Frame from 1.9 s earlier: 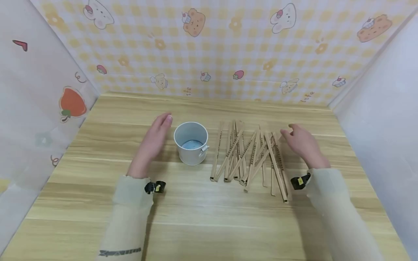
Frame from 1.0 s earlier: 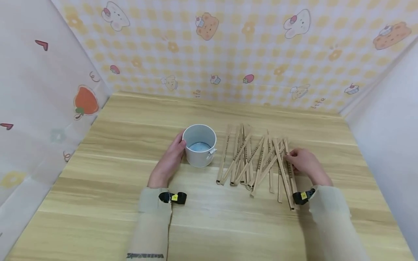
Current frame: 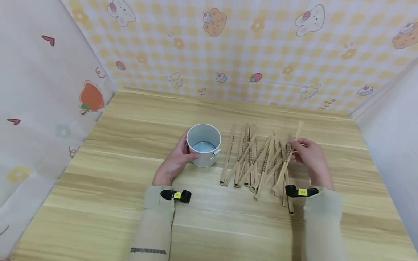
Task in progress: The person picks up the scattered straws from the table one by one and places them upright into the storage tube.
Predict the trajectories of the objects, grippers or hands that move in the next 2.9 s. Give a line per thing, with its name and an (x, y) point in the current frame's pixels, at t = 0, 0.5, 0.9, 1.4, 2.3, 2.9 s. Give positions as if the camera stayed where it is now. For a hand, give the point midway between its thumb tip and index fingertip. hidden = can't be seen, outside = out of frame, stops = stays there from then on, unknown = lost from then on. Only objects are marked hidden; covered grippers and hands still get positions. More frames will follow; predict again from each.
paper-wrapped straw: (289, 157) (280, 147) (275, 135) (271, 111) (200, 123) (200, 124)
right hand: (290, 142) (283, 137) (283, 123) (271, 107) (197, 126) (198, 130)

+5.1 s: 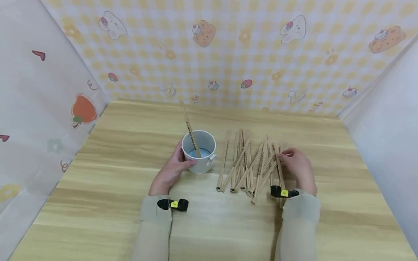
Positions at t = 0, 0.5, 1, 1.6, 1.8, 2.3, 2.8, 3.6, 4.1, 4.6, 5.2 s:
paper-wrapped straw: (280, 173) (276, 171) (279, 161) (281, 144) (280, 134) (258, 124) (254, 116) (204, 132) (203, 131) (204, 129) (195, 129)
right hand: (279, 154) (273, 156) (272, 149) (285, 126) (287, 122) (277, 113) (257, 113) (202, 127) (200, 131) (202, 130) (212, 126)

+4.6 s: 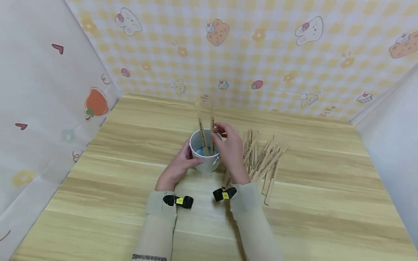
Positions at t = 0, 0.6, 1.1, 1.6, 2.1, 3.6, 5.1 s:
paper-wrapped straw: (212, 128) (202, 128) stops
paper-wrapped straw: (270, 165) (270, 165) (270, 165) (270, 165) (269, 171) (288, 145) (224, 129)
right hand: (210, 129) (221, 126) (263, 125) (292, 141) (283, 152) (295, 130) (221, 130)

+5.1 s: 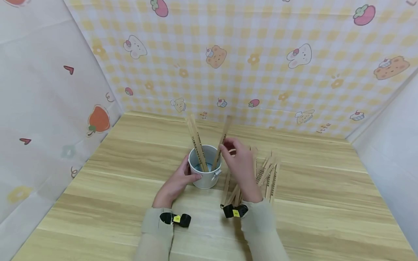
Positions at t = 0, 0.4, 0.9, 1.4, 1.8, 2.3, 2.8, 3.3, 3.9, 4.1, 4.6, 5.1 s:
paper-wrapped straw: (221, 143) (214, 143) (215, 142) (204, 140) stops
paper-wrapped straw: (274, 188) (274, 188) (274, 188) (274, 188) (274, 188) (274, 188) (274, 188) (274, 188) (269, 188) (267, 188) (258, 186) (259, 186)
right hand: (220, 144) (212, 147) (212, 148) (218, 144) (232, 139) (264, 139) (280, 151) (282, 165) (271, 175) (269, 176) (261, 174) (261, 174)

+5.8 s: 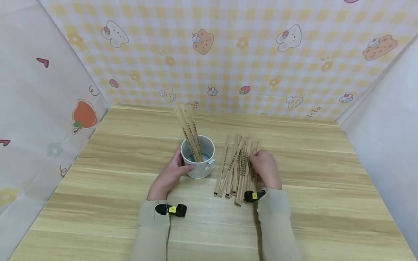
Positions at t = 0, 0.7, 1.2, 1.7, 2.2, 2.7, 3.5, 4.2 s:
paper-wrapped straw: (247, 173) (252, 169) (265, 148) (263, 130) (235, 127) (222, 122) (203, 133) (197, 131)
right hand: (252, 161) (258, 157) (270, 138) (269, 124) (243, 118) (223, 120) (201, 133) (198, 137)

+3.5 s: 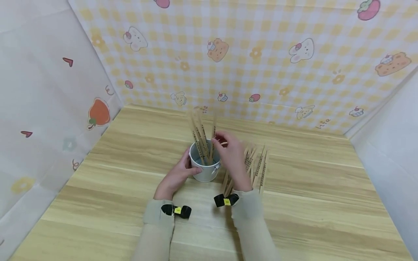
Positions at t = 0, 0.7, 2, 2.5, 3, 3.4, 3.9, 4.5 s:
paper-wrapped straw: (263, 178) (263, 178) (263, 178) (263, 178) (266, 177) (267, 177) (271, 170) (276, 143)
right hand: (211, 136) (208, 140) (279, 146) (270, 160) (265, 164) (266, 165) (272, 150) (287, 131)

